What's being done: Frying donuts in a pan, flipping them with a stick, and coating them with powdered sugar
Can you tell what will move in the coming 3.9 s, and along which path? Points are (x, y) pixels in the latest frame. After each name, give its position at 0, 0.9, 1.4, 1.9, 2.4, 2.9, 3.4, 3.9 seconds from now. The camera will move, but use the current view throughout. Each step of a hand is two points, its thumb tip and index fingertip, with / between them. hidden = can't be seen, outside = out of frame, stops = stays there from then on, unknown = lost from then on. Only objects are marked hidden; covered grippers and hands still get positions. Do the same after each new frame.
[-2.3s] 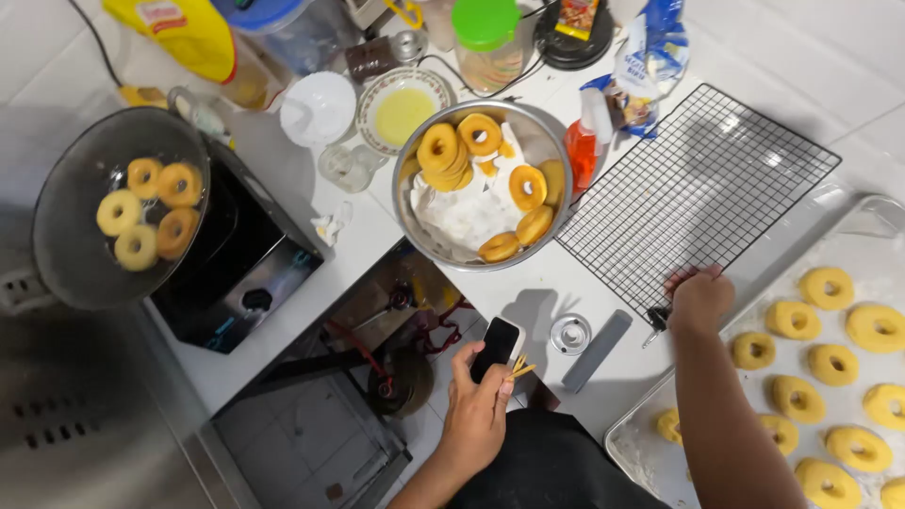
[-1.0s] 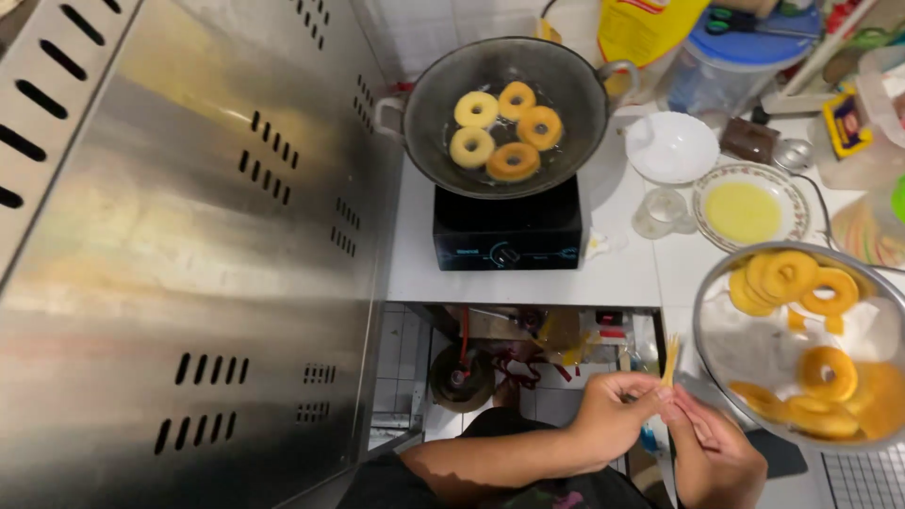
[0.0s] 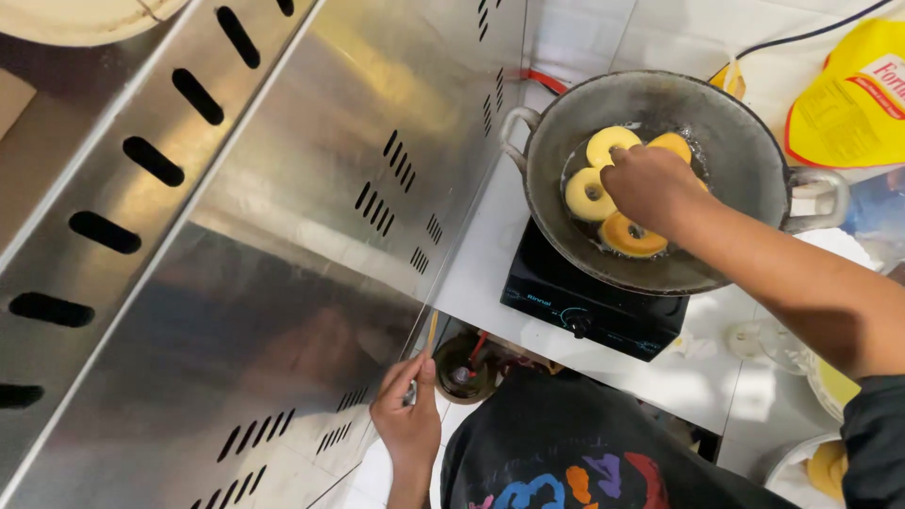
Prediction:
bunch of wooden sticks: (430, 339) (420, 356) (425, 351) (445, 334) (449, 338) (440, 347) (461, 331) (542, 307)
single wooden stick: hidden (616, 168) (599, 183) (636, 199) (683, 222) (699, 220) (719, 231) (750, 250)
golden ring donut: (633, 233) (633, 233) (633, 233) (633, 233) (659, 237) (683, 242) (654, 232) (654, 232)
left hand: (430, 364)/(427, 350) (425, 384)/(423, 372) (429, 380)/(425, 367) (440, 363)/(439, 351) (442, 368)/(441, 353) (434, 377)/(433, 361) (453, 360)/(455, 348) (552, 338)/(550, 342)
right hand: (641, 184)/(630, 196) (617, 159)/(616, 167) (614, 159)/(614, 168) (661, 188)/(665, 201) (701, 211)/(688, 213) (704, 208)/(700, 211) (696, 208)/(688, 198) (789, 275)/(784, 270)

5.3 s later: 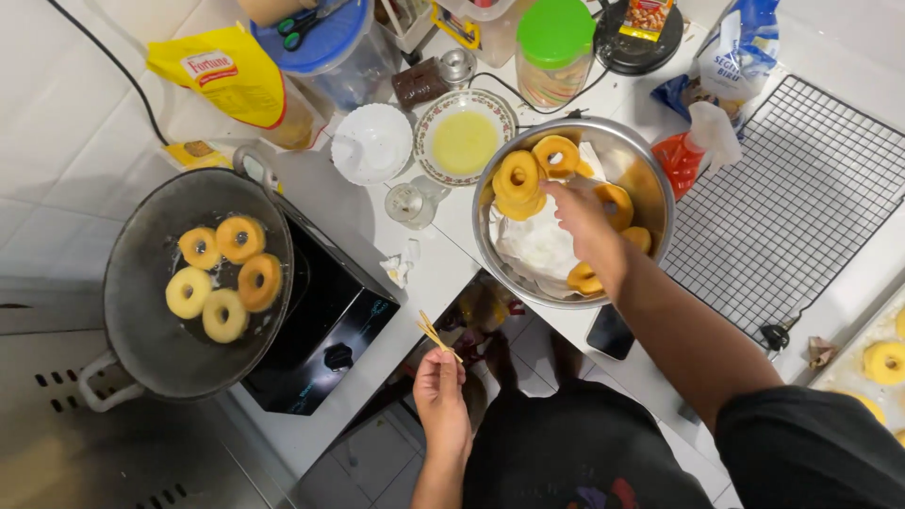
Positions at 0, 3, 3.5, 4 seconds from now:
bunch of wooden sticks: (437, 336) hidden hidden (403, 355)
stack of fried donuts: (518, 178) (813, 89) (814, 90) (810, 98)
right hand: (540, 180)/(548, 192) (815, 102)/(840, 75) (803, 111)/(821, 98) outside

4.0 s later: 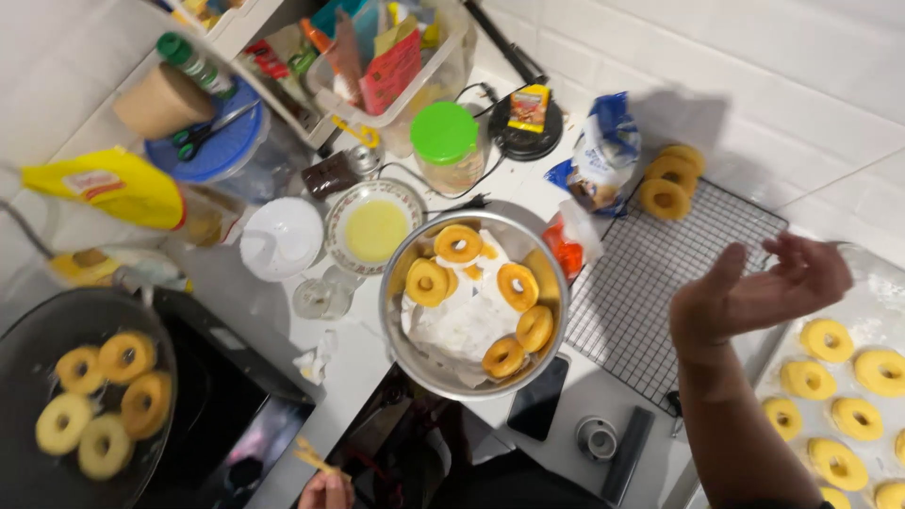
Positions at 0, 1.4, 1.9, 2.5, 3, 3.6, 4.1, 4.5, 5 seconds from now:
bunch of wooden sticks: (317, 460) (262, 461) (295, 473) (267, 500) outside (301, 468) (278, 502) (261, 507) (264, 487)
golden fried donut: (426, 281) (606, 292) (655, 215) stops
golden fried donut: (447, 281) (447, 281) (447, 281) (431, 276) (443, 305) (653, 238) stops
golden fried donut: (533, 329) (533, 329) (533, 329) (533, 329) (533, 329) (533, 329) (533, 329) (519, 344) (541, 341)
left hand: (332, 474)/(332, 472) (280, 479)/(280, 478) (308, 488)/(310, 485) outside outside (311, 485)/(314, 481) outside outside (275, 506)/(285, 500)
right hand: (736, 247)/(779, 246) (611, 295)/(619, 266) (659, 216)/(681, 210) (440, 311)/(438, 293) (434, 314)/(456, 313) (633, 250)/(662, 241) (520, 310)/(519, 302) (516, 348)/(517, 334) (535, 355)/(533, 339)

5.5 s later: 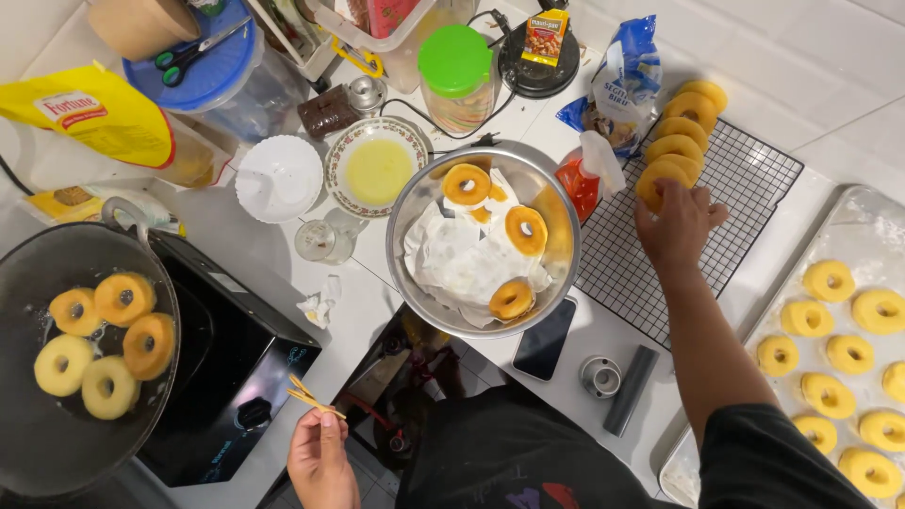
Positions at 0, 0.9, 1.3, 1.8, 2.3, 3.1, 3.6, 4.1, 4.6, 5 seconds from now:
bunch of wooden sticks: (314, 399) (323, 406) (318, 394) (322, 400) (327, 406) (288, 420) (323, 378) (328, 398) (316, 396) (274, 426)
golden fried donut: (660, 185) (762, 112) (760, 110) (757, 109) (738, 123) stops
golden fried donut: (512, 298) (512, 298) (512, 298) (512, 298) (512, 298) (504, 289) (722, 194) (734, 139) stops
left hand: (326, 416)/(328, 413) (339, 402)/(341, 401) (335, 398)/(337, 398) unknown
right hand: (637, 201)/(658, 189) (733, 144)/(749, 124) (820, 124)/(890, 85) (776, 116)/(775, 98) (765, 117)/(806, 104) (489, 308)/(506, 294) (746, 184)/(731, 190) (732, 164)/(750, 136) (519, 240)/(524, 224) (498, 249)/(508, 212)

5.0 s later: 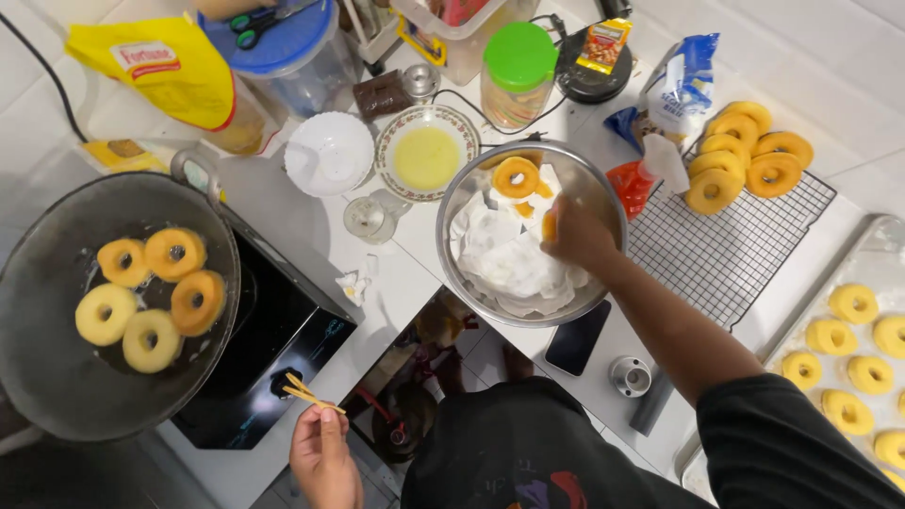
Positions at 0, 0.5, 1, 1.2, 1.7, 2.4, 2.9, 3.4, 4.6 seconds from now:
bunch of wooden sticks: (311, 394) (348, 353) (351, 369) (355, 366) (315, 403) (355, 341) (373, 344) (388, 348) outside
golden fried donut: (552, 226) (757, 216) (767, 179) (767, 179) (767, 179) (767, 179) (767, 179) hidden hidden
golden fried donut: (516, 177) (516, 177) (516, 177) (516, 177) (508, 172) (711, 242) (756, 199) hidden hidden
left hand: (325, 411)/(333, 409) (359, 370)/(357, 369) (366, 383)/(365, 382) (367, 385)/(369, 383) (330, 419)/(336, 415) (367, 360)/(368, 360) (386, 363)/(385, 361) (401, 368)/(406, 374) outside
right hand: (542, 245)/(555, 210) (763, 228)/(783, 217) (813, 189)/(826, 191) (731, 207)/(746, 214) (500, 196)/(504, 180) (742, 235)/(715, 243) (719, 207)/(759, 205) (417, 379)/(413, 349) (160, 290)/(173, 300)

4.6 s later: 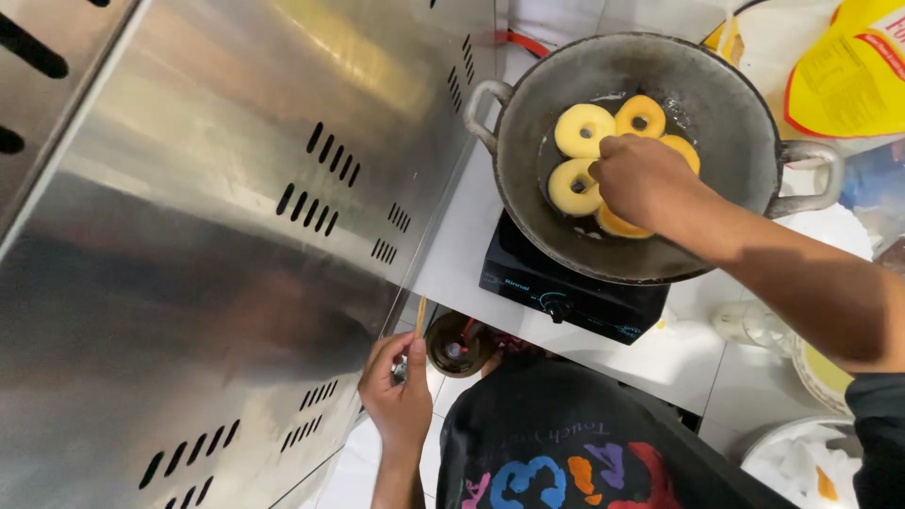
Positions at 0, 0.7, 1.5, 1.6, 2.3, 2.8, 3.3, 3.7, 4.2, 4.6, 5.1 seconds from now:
bunch of wooden sticks: (420, 320) (385, 341) (381, 343) (379, 343) (381, 341) (386, 338) (382, 335) (384, 325) (382, 324) (376, 332) (372, 336)
single wooden stick: hidden (599, 171) (585, 180) (584, 186) (610, 157) (594, 161) (640, 192) (624, 175) (604, 153) (587, 135) (580, 147)
pale ring donut: (575, 187) (581, 212) (575, 195) (575, 194) (589, 190) (573, 194) (582, 206) stops
pale ring donut: (584, 131) (584, 131) (584, 131) (584, 131) (584, 131) (584, 131) (584, 131) (584, 131) (584, 131) (575, 141) (557, 168)
left hand: (419, 343)/(420, 335) (392, 366)/(390, 357) (387, 367)/(387, 358) (386, 368)/(386, 359) (387, 365)/(387, 358) (389, 363)/(391, 356) (384, 360)/(387, 353) (386, 351)/(388, 343) (383, 348)/(386, 342) (379, 356)/(380, 349) (374, 362)/(377, 354)
right hand: (624, 180)/(609, 189) (605, 162)/(610, 173) (618, 156)/(625, 171) (615, 162)/(609, 186) (623, 139)/(623, 153) (624, 146)/(629, 149) (670, 173)/(649, 181) (676, 145)/(672, 148) (653, 159)/(650, 161) (641, 136)/(630, 139) (592, 131)/(593, 140)

